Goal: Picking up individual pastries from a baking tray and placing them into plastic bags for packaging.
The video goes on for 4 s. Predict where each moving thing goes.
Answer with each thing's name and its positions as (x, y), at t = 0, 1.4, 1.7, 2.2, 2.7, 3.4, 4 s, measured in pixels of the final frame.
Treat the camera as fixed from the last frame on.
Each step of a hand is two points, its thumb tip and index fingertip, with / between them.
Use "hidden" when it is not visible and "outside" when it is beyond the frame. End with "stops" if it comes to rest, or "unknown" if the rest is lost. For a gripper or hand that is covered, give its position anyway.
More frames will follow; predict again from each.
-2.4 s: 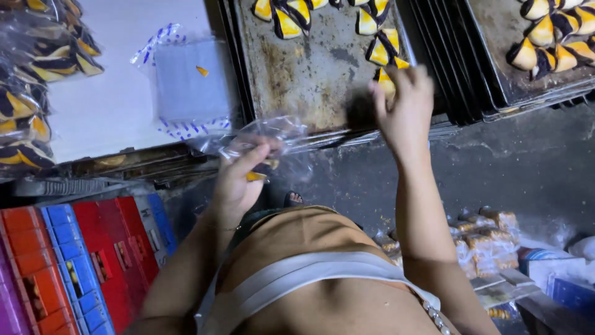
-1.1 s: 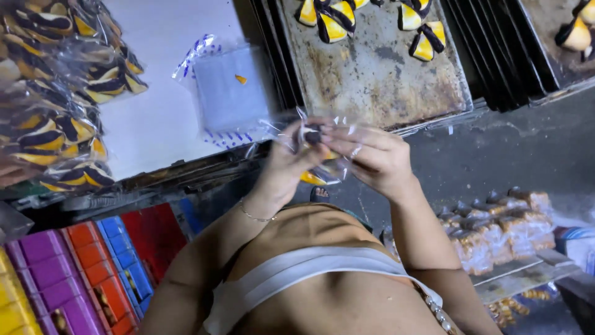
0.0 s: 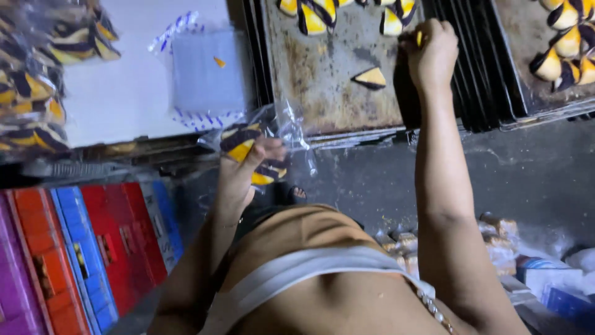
clear plastic bag: (260, 147) (89, 87) (88, 60) (88, 67) stops
clear plastic bag: hidden hidden hidden hidden (205, 127) (273, 156) (224, 138)
yellow and brown pastry: (312, 20) (312, 20) (312, 20) (312, 20) (312, 20) (312, 20) (303, 59)
left hand: (261, 147)/(269, 140) (71, 87)/(82, 88) (97, 75)/(92, 75) (201, 90)/(205, 89) (191, 104)/(193, 106) (269, 173)/(260, 175) (190, 136)/(211, 129)
right hand: (404, 45)/(419, 33) (84, 66)/(85, 71) (76, 47)/(84, 47) (205, 106)/(206, 68) (208, 114)/(210, 123) (280, 108)/(279, 113) (299, 73)/(289, 26)

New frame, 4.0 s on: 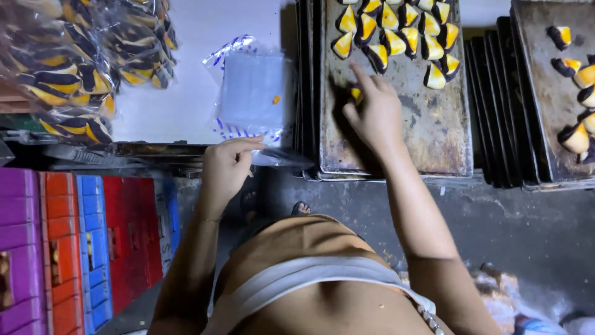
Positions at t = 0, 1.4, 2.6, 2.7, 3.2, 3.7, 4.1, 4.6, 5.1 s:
clear plastic bag: (274, 158) (366, 171) (247, 159) (243, 154) (266, 124) (297, 140) (275, 119) (278, 157) (288, 142)
yellow and brown pastry: (356, 94) (327, 160) (242, 179) (236, 173) (245, 148) (291, 161) (268, 151) (277, 192) (290, 176)
yellow and brown pastry: (377, 58) (320, 163) (248, 167) (244, 161) (255, 137) (302, 153) (279, 141) (284, 178) (297, 161)
yellow and brown pastry: (342, 46) (342, 46) (342, 46) (342, 46) (377, 82) (308, 134) (250, 108) (252, 153) (263, 134)
yellow and brown pastry: (394, 42) (394, 42) (394, 42) (394, 42) (394, 42) (394, 42) (389, 33) (378, 61) (394, 64)
yellow and brown pastry: (409, 40) (409, 40) (409, 40) (409, 40) (409, 40) (409, 40) (411, 34) (413, 26) (401, 54)
left hand: (244, 152)/(265, 148) (355, 120)/(344, 82) (239, 146)/(241, 147) (235, 139)/(237, 141) (252, 110)/(255, 112) (307, 124)/(307, 118) (270, 115)/(277, 115) (269, 155)/(277, 153) (283, 135)/(290, 130)
right hand: (352, 107)/(352, 64) (333, 174)/(345, 160) (387, 108)/(392, 89) (376, 121)/(391, 117) (357, 88)/(373, 81) (314, 138)/(321, 124) (360, 57)/(379, 46) (400, 33)/(413, 20) (391, 69)/(406, 55)

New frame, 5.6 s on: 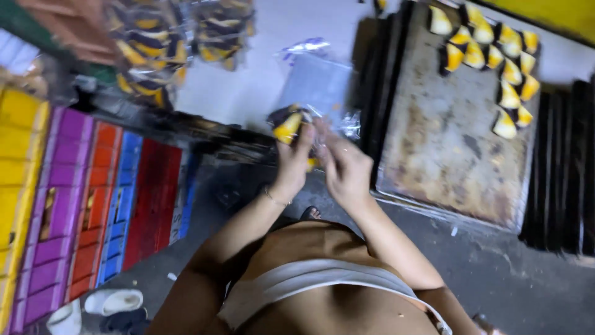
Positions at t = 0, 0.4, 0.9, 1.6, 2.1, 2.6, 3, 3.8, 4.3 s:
clear plastic bag: (305, 130) (234, 111) (218, 71) stops
clear plastic bag: hidden hidden (299, 76) (333, 107) (371, 152) (359, 177) (359, 151) (340, 119) (372, 168)
yellow and brown pastry: (286, 126) (219, 107) hidden hidden hidden hidden hidden hidden hidden
yellow and brown pastry: (452, 59) (452, 59) (452, 59) (452, 59) (452, 59) (452, 59) (445, 77) (396, 124) (352, 165)
left hand: (308, 118)/(303, 116) (230, 95)/(241, 96) (294, 111)/(296, 104) (329, 103)/(333, 103) (356, 137)/(350, 146) (346, 142)/(342, 153) (335, 146)/(353, 147) (336, 101)/(354, 96) (375, 144)/(381, 139)
right hand: (317, 155)/(316, 140) (251, 97)/(254, 101) (303, 70)/(307, 54) (334, 117)/(342, 88) (405, 128)/(403, 134) (408, 162)/(406, 167) (447, 79)/(448, 57) (421, 92)/(426, 84) (366, 175)/(363, 162)

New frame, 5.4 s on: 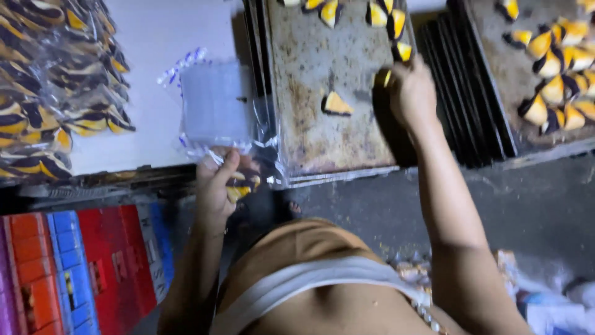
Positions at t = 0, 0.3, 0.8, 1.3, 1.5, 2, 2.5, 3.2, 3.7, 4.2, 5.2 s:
clear plastic bag: (246, 167) (250, 155) (270, 159) (208, 142) (195, 150) (230, 135) (283, 138) (146, 174) (99, 128) stops
yellow and brown pastry: (238, 193) (242, 186) (264, 185) (198, 176) (183, 180) (228, 165) (287, 169) hidden hidden hidden hidden
yellow and brown pastry: (386, 79) (374, 84) (264, 143) (170, 135) (153, 140) (198, 125) (256, 131) hidden hidden hidden hidden
left hand: (236, 150)/(235, 151) (240, 144)/(239, 144) (267, 142)/(267, 130) (190, 139)/(200, 135) (176, 141)/(189, 140) (219, 127)/(231, 128) (280, 128)/(272, 125) (125, 161)/(135, 154) (125, 137)/(118, 139) (203, 106)/(206, 111) (198, 88)/(202, 108)
right hand: (392, 76)/(387, 72) (365, 92)/(375, 74) (279, 146)/(277, 132) (323, 20)/(333, 8) (351, 45)/(355, 41) (343, 42)/(350, 32) (298, 137)/(300, 109) (136, 149)/(139, 155) (104, 103)/(107, 82) (222, 117)/(211, 87) (264, 80)/(271, 86)

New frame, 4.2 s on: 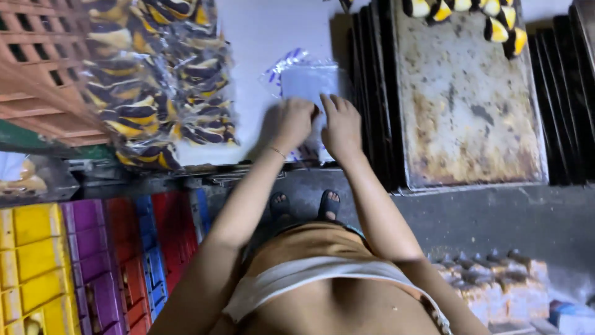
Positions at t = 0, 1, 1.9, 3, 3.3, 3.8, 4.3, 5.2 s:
clear plastic bag: hidden (381, 135) (355, 132) (391, 147) (367, 137) (358, 147) (348, 135) (358, 130)
yellow and brown pastry: (417, 7) (417, 7) (417, 7) (365, 159) (346, 159) (342, 169) (330, 144) (345, 150)
yellow and brown pastry: (440, 12) (440, 12) (430, 20) (378, 166) (360, 171) (353, 181) (337, 154) (356, 158)
yellow and brown pastry: hidden outside outside outside outside (445, 78) stops
yellow and brown pastry: hidden outside outside outside (487, 20) (488, 56) (491, 51) (370, 102)
yellow and brown pastry: (516, 43) (516, 43) (516, 43) (516, 43) (516, 43) (516, 43) (503, 39) (345, 117)
left hand: (311, 115)/(311, 120) (351, 107)/(349, 126) (330, 127)/(346, 116) (378, 132)/(375, 131) (357, 132)/(353, 136) (347, 145)/(347, 145) (335, 121)/(335, 121) (360, 111)/(361, 114)
right hand: (326, 127)/(323, 99) (421, 105)/(420, 110) (432, 36)/(438, 22) (401, 166)/(399, 156) outside (476, 57)/(474, 51) (500, 52)/(510, 33) (493, 38)/(487, 26)

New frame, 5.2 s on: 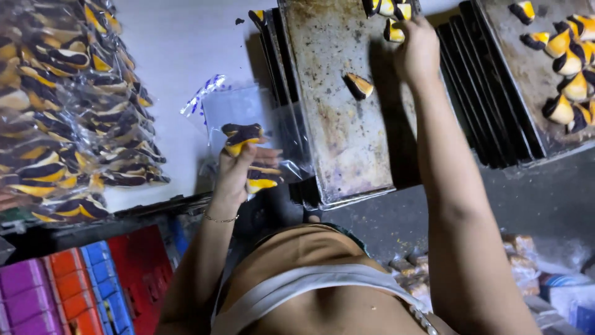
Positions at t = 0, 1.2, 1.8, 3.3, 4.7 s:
clear plastic bag: (258, 156) (318, 133) (150, 130) (66, 79) (66, 79)
clear plastic bag: hidden hidden hidden (242, 121) (229, 167)
yellow and brown pastry: (261, 184) (327, 169) hidden hidden hidden
left hand: (254, 139)/(265, 138) (325, 136)/(303, 126) (98, 126)/(105, 119) (238, 122)/(233, 114) (203, 184)/(212, 179)
right hand: (395, 39)/(387, 29) (334, 145)/(330, 114) (135, 122)/(148, 96) (254, 120)/(244, 104) outside

